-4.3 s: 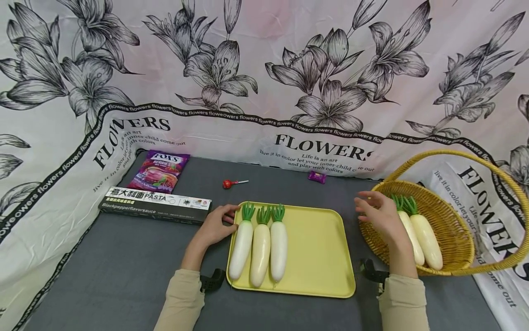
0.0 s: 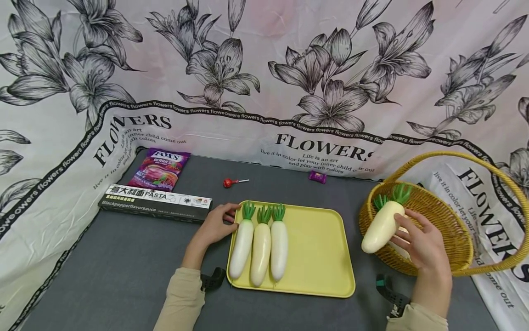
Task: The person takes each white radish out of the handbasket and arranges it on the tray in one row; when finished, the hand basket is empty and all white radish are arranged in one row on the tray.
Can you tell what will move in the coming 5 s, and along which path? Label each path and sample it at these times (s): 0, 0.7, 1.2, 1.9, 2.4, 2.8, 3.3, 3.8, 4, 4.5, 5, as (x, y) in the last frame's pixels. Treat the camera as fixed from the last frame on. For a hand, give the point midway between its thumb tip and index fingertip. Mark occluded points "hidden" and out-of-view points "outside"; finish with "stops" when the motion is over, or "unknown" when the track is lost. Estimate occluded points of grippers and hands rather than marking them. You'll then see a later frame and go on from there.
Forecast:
cream-white radish with green top: (384, 226) (356, 229) (337, 228) (310, 233) (296, 243) (295, 246) stops
right hand: (400, 211) (372, 211) (351, 208) (320, 212) (303, 221) (301, 224) (300, 225) (302, 225) (308, 219) (335, 203) (371, 192)

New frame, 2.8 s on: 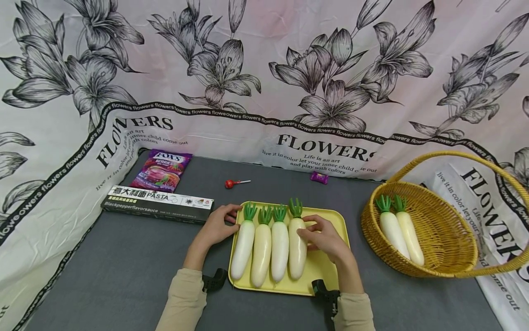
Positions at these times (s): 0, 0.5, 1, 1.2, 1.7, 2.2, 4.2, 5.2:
cream-white radish with green top: (410, 236) (410, 236) (410, 236) (410, 236) (410, 236) hidden (412, 224) (397, 225)
right hand: (303, 224) (301, 226) (304, 225) (310, 220) (337, 204) (373, 193) (419, 209) (405, 206)

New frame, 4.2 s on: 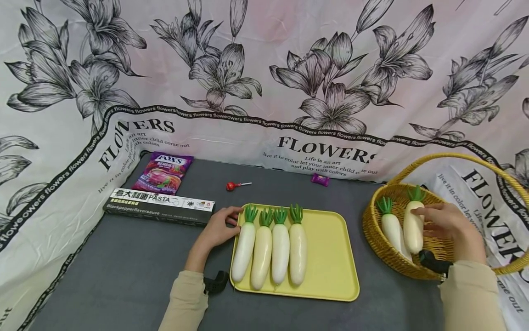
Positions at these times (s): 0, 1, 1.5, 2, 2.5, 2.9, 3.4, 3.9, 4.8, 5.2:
cream-white radish with green top: (413, 226) (398, 226) (381, 230) (364, 235) (348, 238) (337, 240) (327, 244) (318, 250) (316, 256) (315, 258)
right hand: (420, 211) (407, 208) (391, 210) (373, 212) (355, 214) (344, 217) (334, 221) (324, 228) (318, 232) (314, 236)

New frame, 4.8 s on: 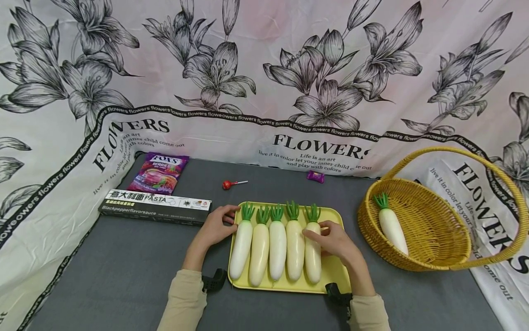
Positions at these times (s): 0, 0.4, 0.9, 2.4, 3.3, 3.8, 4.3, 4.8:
white radish with green top: (393, 231) (393, 231) (393, 231) (393, 231) (393, 231) (389, 227) (393, 224) (401, 221)
right hand: (314, 228) (311, 231) (314, 228) (382, 185) (392, 199) (391, 214) (397, 210) (406, 202)

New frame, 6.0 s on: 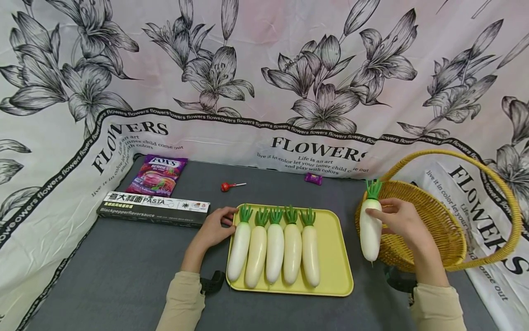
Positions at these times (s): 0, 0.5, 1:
white radish with green top: (370, 229) (348, 238) (331, 247)
right hand: (374, 205) (351, 215) (333, 224)

